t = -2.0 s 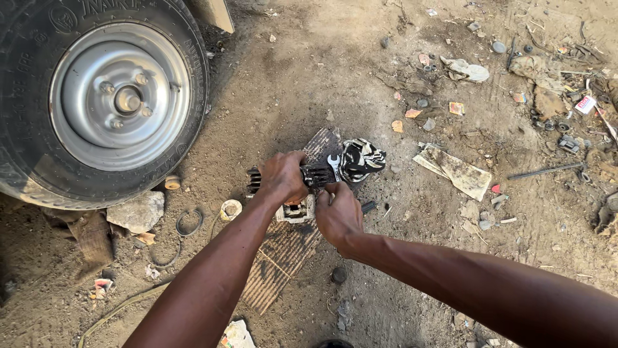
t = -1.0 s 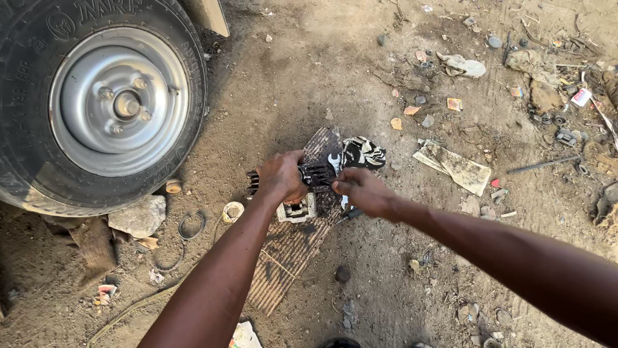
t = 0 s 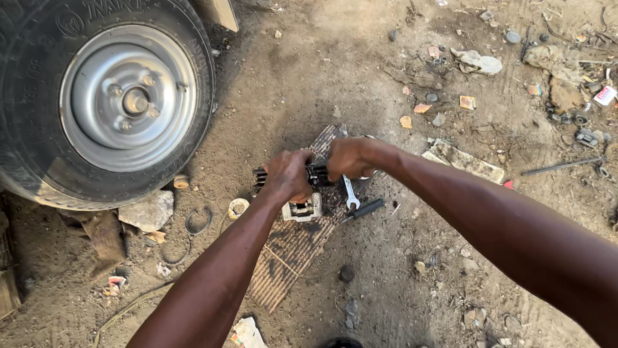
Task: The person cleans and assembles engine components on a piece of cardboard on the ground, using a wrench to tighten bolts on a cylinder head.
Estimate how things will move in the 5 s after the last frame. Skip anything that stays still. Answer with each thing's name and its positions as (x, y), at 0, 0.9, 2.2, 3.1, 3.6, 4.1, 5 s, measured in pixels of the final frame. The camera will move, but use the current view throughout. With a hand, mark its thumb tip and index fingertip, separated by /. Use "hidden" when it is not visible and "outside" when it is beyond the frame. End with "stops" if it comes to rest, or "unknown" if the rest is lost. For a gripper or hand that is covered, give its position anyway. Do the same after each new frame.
left hand: (291, 187)/(308, 174) (296, 188)/(308, 171) (299, 189)/(308, 174) (296, 187)/(305, 168) (295, 191)/(304, 173) (295, 191)/(305, 158) (294, 192)/(306, 162)
right hand: (337, 176)/(341, 178) (335, 181)/(332, 186) (337, 193)/(333, 200) (338, 179)/(331, 183) (334, 183)/(334, 186) (327, 195)/(323, 190) (339, 188)/(330, 184)

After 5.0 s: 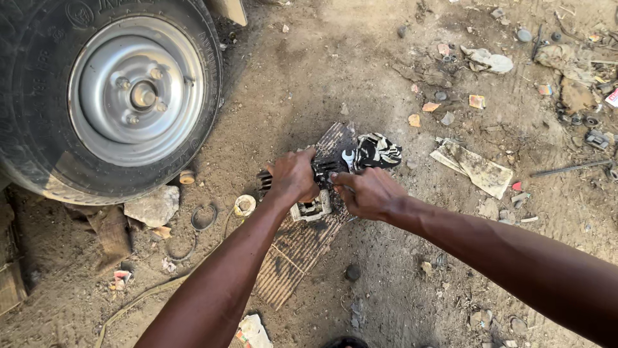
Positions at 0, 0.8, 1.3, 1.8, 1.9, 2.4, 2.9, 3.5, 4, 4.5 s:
left hand: (299, 189)/(312, 159) (300, 186)/(312, 167) (299, 189)/(311, 161) (299, 188)/(312, 168) (302, 189)/(311, 166) (299, 186)/(310, 170) stops
right hand: (346, 186)/(336, 181) (344, 181)/(348, 181) (337, 173)/(339, 175) (337, 183)/(335, 184) (333, 185)/(331, 182) (336, 177)/(337, 181) (339, 178)/(342, 186) (356, 183)/(346, 174) (343, 184)/(341, 179) (345, 177)/(342, 178)

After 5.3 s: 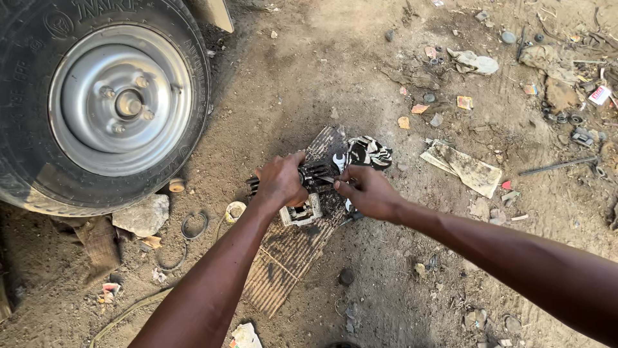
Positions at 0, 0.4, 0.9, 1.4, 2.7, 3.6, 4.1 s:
right hand: (337, 186)/(341, 194) (331, 185)/(332, 190) (337, 187)/(342, 193) (338, 174)/(346, 170) (334, 176)/(344, 180) (349, 163)/(346, 166) (332, 171)/(338, 172)

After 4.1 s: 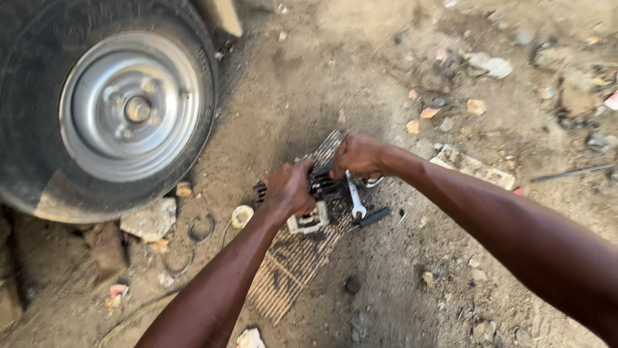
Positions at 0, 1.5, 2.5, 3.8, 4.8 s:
silver open-ended wrench: (352, 190) (352, 190) (352, 190) (351, 174) (352, 170)
flat metal blade: hidden hidden (362, 165) (353, 228) (353, 228)
left hand: (300, 198)/(313, 165) (302, 201)/(307, 174) (297, 201)/(310, 178) (307, 210)/(310, 174) (305, 204)/(310, 171)
right hand: (338, 174)/(345, 175) (388, 169)/(393, 177) (366, 163)/(387, 179) (359, 198)/(363, 199) (353, 180)/(362, 194)

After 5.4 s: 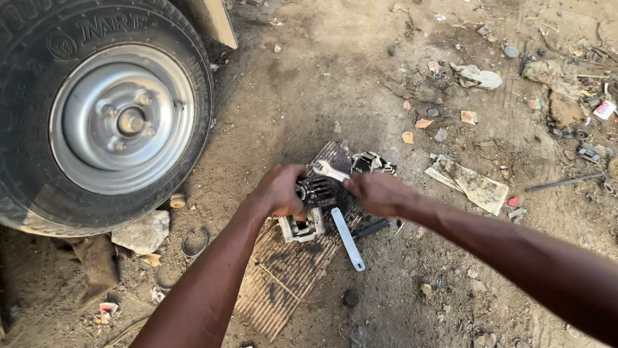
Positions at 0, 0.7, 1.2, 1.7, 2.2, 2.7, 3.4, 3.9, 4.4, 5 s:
silver open-ended wrench: (344, 178) (360, 154) (367, 139) (350, 169) (341, 183) (336, 185) (340, 142) (336, 149) (342, 165) (344, 172)
left hand: (300, 219)/(304, 180) (296, 210)/(300, 165) (293, 210)/(300, 175) (289, 208)/(298, 171) (291, 206)/(301, 175) (291, 210)/(301, 175) (296, 211)/(299, 170) (301, 212)/(301, 174) (301, 214)/(304, 171) (305, 217)/(304, 173)
right hand: (344, 180)/(362, 201) (371, 161)/(370, 188) (370, 143)/(376, 172) (355, 168)/(358, 190) (349, 196)/(347, 207) (339, 187)/(357, 215) (346, 152)/(352, 167) (340, 155)/(350, 172) (355, 168)/(370, 182) (346, 177)/(353, 193)

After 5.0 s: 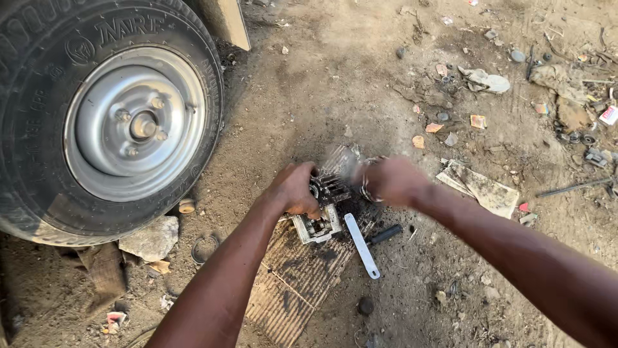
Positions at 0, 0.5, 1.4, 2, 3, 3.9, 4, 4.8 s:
silver open-ended wrench: (353, 170) (385, 158) (378, 112) (348, 107) (325, 151) (326, 158) (328, 155) (355, 126)
dark metal tube tool: (385, 235) (385, 235) (331, 165) (309, 156) (306, 171) (307, 184) stops
left hand: (315, 216)/(312, 172) (312, 217)/(310, 163) (350, 179)/(338, 148) (324, 176)/(315, 167) (320, 178)/(311, 166) (319, 185)/(317, 179) (321, 187)/(317, 180) (328, 181)/(319, 179)
right hand: (356, 176)/(363, 192) (372, 181)/(384, 171) (375, 158)/(381, 143) (334, 142)/(353, 135) (343, 157)/(351, 166) (338, 172)/(350, 176) (339, 167)/(351, 172) (362, 139)/(382, 150)

